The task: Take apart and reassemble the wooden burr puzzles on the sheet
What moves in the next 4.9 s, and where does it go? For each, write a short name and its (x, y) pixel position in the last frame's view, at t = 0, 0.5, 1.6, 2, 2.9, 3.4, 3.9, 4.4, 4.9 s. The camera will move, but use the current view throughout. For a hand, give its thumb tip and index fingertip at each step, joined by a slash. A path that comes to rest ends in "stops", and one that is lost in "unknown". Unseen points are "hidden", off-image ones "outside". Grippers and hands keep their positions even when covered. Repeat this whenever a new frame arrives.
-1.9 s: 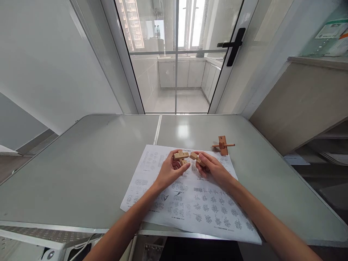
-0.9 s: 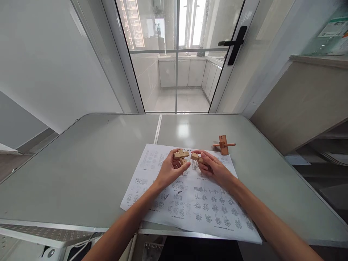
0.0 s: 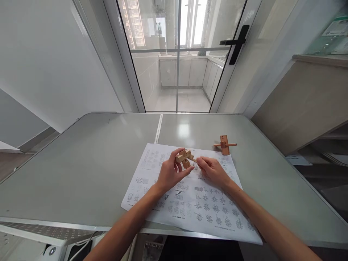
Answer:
small light wooden burr puzzle: (184, 158) (188, 164) (190, 165) (190, 166) (190, 166) stops
left hand: (193, 168)/(185, 150) (197, 176)/(191, 156) (199, 178)/(193, 154) (197, 178)/(194, 155) (200, 180)/(194, 156) (198, 175)/(193, 156) (198, 177)/(194, 156) stops
right hand: (197, 158)/(206, 170) (194, 162)/(207, 171) (195, 164)/(203, 174) (194, 168)/(201, 176) (195, 164)/(203, 174) (202, 155)/(202, 162) (197, 161)/(194, 165) (197, 161)/(201, 172) (197, 162)/(194, 166)

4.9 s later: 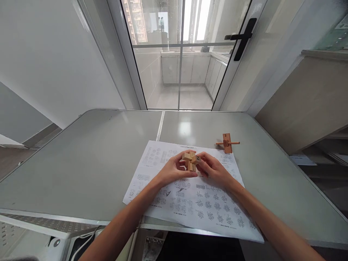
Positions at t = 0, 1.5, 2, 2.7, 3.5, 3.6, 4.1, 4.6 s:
small light wooden burr puzzle: (190, 161) (193, 165) (197, 155) (212, 145) stops
left hand: (198, 176)/(197, 154) (202, 181)/(200, 159) (199, 172)/(195, 153) (195, 164)/(194, 156) (196, 164)/(195, 160) (195, 164)/(195, 160) (187, 160)/(177, 162) (184, 158)/(168, 162)
right hand: (198, 160)/(195, 163) (200, 161)/(207, 176) (203, 152)/(202, 170) (212, 145)/(212, 152) (207, 149)/(217, 163) (205, 152)/(219, 165) (203, 157)/(216, 166) (208, 153)/(223, 161)

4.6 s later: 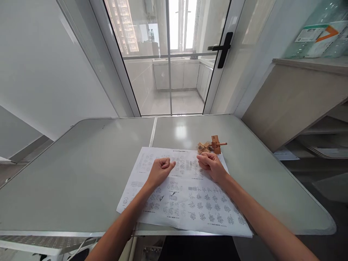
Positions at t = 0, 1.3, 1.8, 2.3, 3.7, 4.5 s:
left hand: (176, 163)/(161, 168) (170, 168)/(161, 169) (171, 167)/(163, 168) (172, 167)/(164, 169) (174, 167)/(165, 169) (175, 166)/(167, 169)
right hand: (197, 156)/(212, 163) (223, 148)/(224, 144) (221, 149)/(220, 146) stops

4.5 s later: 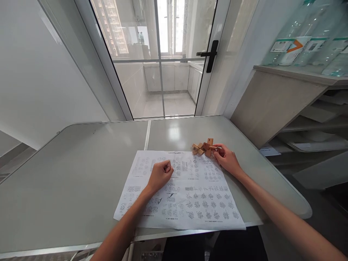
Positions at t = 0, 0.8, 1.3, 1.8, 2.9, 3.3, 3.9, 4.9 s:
brown wooden C-notched puzzle plank: (209, 147) (209, 147) (209, 147) (209, 147) (213, 148) (203, 172) (176, 207) (176, 208)
brown wooden C-notched puzzle plank: hidden hidden hidden hidden hidden (200, 170) (174, 205) (175, 207)
brown wooden slotted puzzle plank: hidden hidden hidden hidden hidden (206, 168) (177, 204) (177, 204)
left hand: (171, 169)/(164, 172) (171, 170)/(164, 172) (171, 169)/(164, 172) (171, 169)/(163, 172) (172, 173)/(166, 174) (176, 175)/(176, 178) (181, 230)/(177, 187) (184, 232)/(177, 190)
right hand: (213, 150)/(212, 148) (213, 150)/(212, 148) (213, 150)/(212, 148) (213, 150)/(212, 149) (219, 148)/(220, 150) (215, 172)/(213, 174) (187, 200)/(183, 201) (188, 201)/(183, 200)

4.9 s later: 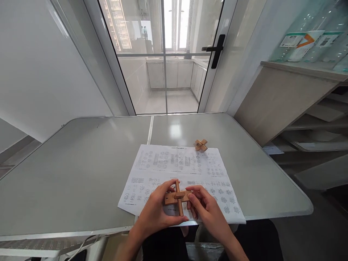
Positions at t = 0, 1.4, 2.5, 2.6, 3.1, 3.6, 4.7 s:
brown wooden C-notched puzzle plank: (177, 198) (179, 200) (190, 196) (190, 190) (188, 181) (186, 182) (181, 180)
right hand: (190, 193)/(185, 192) (192, 195)/(186, 195) (202, 191)/(195, 190) (202, 188)/(196, 186) (197, 186)/(195, 184) (193, 186)/(191, 185) (186, 188)/(184, 189)

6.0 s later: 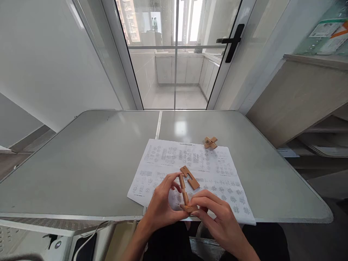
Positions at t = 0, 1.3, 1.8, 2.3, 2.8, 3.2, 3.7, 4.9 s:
brown wooden C-notched puzzle plank: (184, 190) (173, 192) (174, 193) (173, 194) (175, 193) (181, 195) (184, 192) hidden
brown wooden slotted puzzle plank: (189, 209) (181, 203) (181, 205) (180, 209) (192, 214) (199, 174) (198, 175) hidden
left hand: (190, 210)/(184, 175) (168, 178)/(170, 186) (168, 178)/(171, 187) (168, 179)/(171, 187) (166, 176)/(169, 183) (175, 180)/(175, 186) (182, 178)/(179, 183) (201, 186)/(203, 170)
right hand: (193, 209)/(187, 210) (182, 201)/(175, 195) (183, 205)/(175, 193) (181, 208)/(175, 203) (192, 208)/(186, 207) (199, 173)/(201, 180) (197, 174)/(198, 180) (204, 171)/(201, 172)

